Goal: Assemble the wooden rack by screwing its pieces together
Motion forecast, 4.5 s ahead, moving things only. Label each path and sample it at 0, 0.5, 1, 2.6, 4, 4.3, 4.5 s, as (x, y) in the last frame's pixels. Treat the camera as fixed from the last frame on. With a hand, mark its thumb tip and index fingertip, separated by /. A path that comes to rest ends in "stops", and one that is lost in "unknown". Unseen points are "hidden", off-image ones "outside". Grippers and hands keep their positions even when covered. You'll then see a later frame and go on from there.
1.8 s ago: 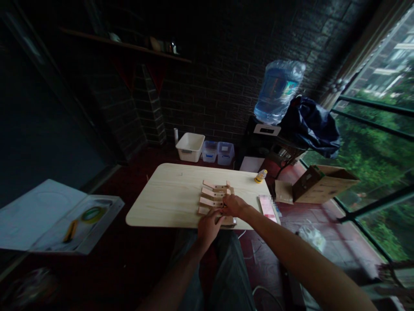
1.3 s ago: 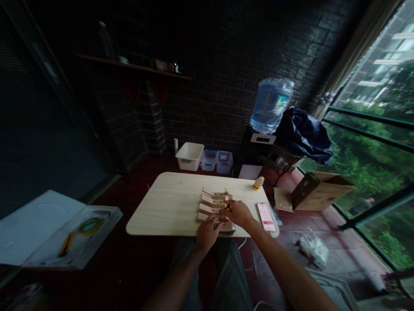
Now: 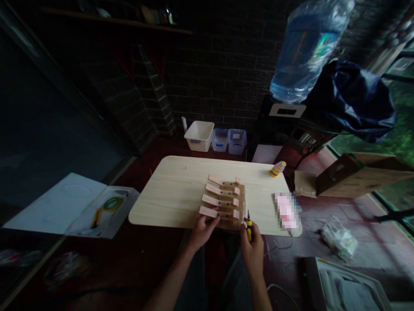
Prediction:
yellow and black screwdriver: (249, 227) (245, 216) (245, 216) hidden hidden (248, 226) (263, 217)
small metal screw: (186, 168) (186, 168) (186, 168) (186, 168) (187, 167) (194, 159) (196, 164)
left hand: (219, 218)/(217, 210) (219, 213)/(218, 209) (218, 214)/(217, 210) (187, 201)/(184, 195) (187, 168)/(188, 167) (195, 158)/(193, 157) (194, 162)/(194, 162)
right hand: (243, 228)/(244, 221) (239, 217)/(240, 214) (239, 217)/(239, 217) unknown

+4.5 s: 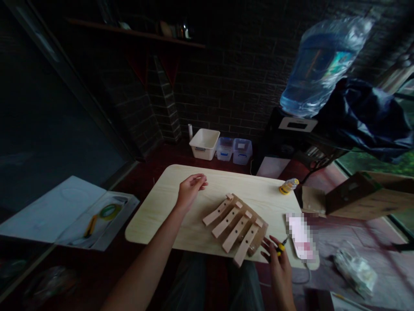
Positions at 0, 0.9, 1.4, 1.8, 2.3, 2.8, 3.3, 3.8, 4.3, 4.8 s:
wooden slatted rack: (237, 227) (243, 229) (243, 229) (243, 229) (245, 231) (242, 234) (236, 232) (235, 228) (232, 222) (230, 222)
yellow and black screwdriver: (281, 248) (283, 280) (287, 287) (297, 287) (306, 292) (301, 295) (287, 294) (254, 259) (244, 252) (242, 251)
small metal screw: (205, 178) (258, 263) (265, 273) (267, 270) (277, 272) (277, 276) (262, 274) hidden hidden hidden
left hand: (206, 177)/(204, 176) (253, 261)/(255, 256) (263, 279)/(269, 280) (260, 277)/(266, 265) (246, 262)/(255, 260) (211, 248)/(224, 240) (235, 267)/(226, 248) (238, 254)/(233, 241) (232, 246)/(231, 235) (230, 251)/(228, 235)
right hand: (271, 244)/(269, 238) (267, 273)/(261, 270) (267, 283)/(262, 279) (277, 278)/(271, 273) (288, 282)/(281, 277) (283, 287)/(276, 278) (269, 285)/(263, 275) (247, 255)/(244, 246) (238, 250)/(238, 242) (236, 249)/(236, 239)

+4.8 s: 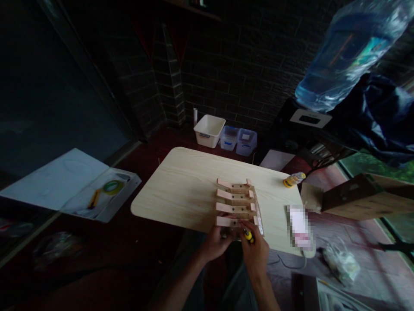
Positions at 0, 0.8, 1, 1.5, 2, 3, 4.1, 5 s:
yellow and black screwdriver: (248, 234) (271, 252) (262, 251) (242, 236) (237, 236) (237, 232) (239, 231) (241, 234)
right hand: (242, 232)/(242, 223) (261, 238)/(265, 233) (254, 239)/(257, 233) (241, 232)/(237, 223) (241, 236)/(233, 224) (243, 235)/(232, 227) (242, 235)/(233, 227) (245, 238)/(238, 226)

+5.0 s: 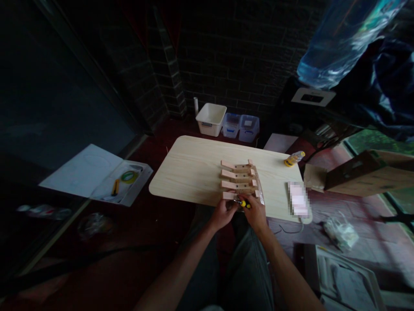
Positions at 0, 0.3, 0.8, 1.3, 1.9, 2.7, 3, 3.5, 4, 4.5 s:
wooden slatted rack: (241, 183) (242, 184) (243, 184) (242, 184) (248, 181) (250, 181) (249, 182) (244, 184) stops
yellow and black screwdriver: (243, 203) (243, 204) (245, 207) (267, 205) (252, 219) (247, 221) (265, 193) (248, 172) (241, 172) (243, 174)
left hand: (238, 204)/(236, 193) (236, 202)/(234, 194) (240, 203)/(235, 195) (240, 203)/(233, 199) (235, 188)/(233, 183) (236, 184)/(236, 181) stops
right hand: (246, 206)/(240, 197) (246, 207)/(239, 196) (248, 210)/(243, 200) (264, 204)/(263, 195) (250, 220)/(249, 209) (247, 223)/(245, 213) (260, 196)/(259, 191) (243, 175)/(243, 173) (235, 174)/(239, 176) (235, 177)/(238, 178)

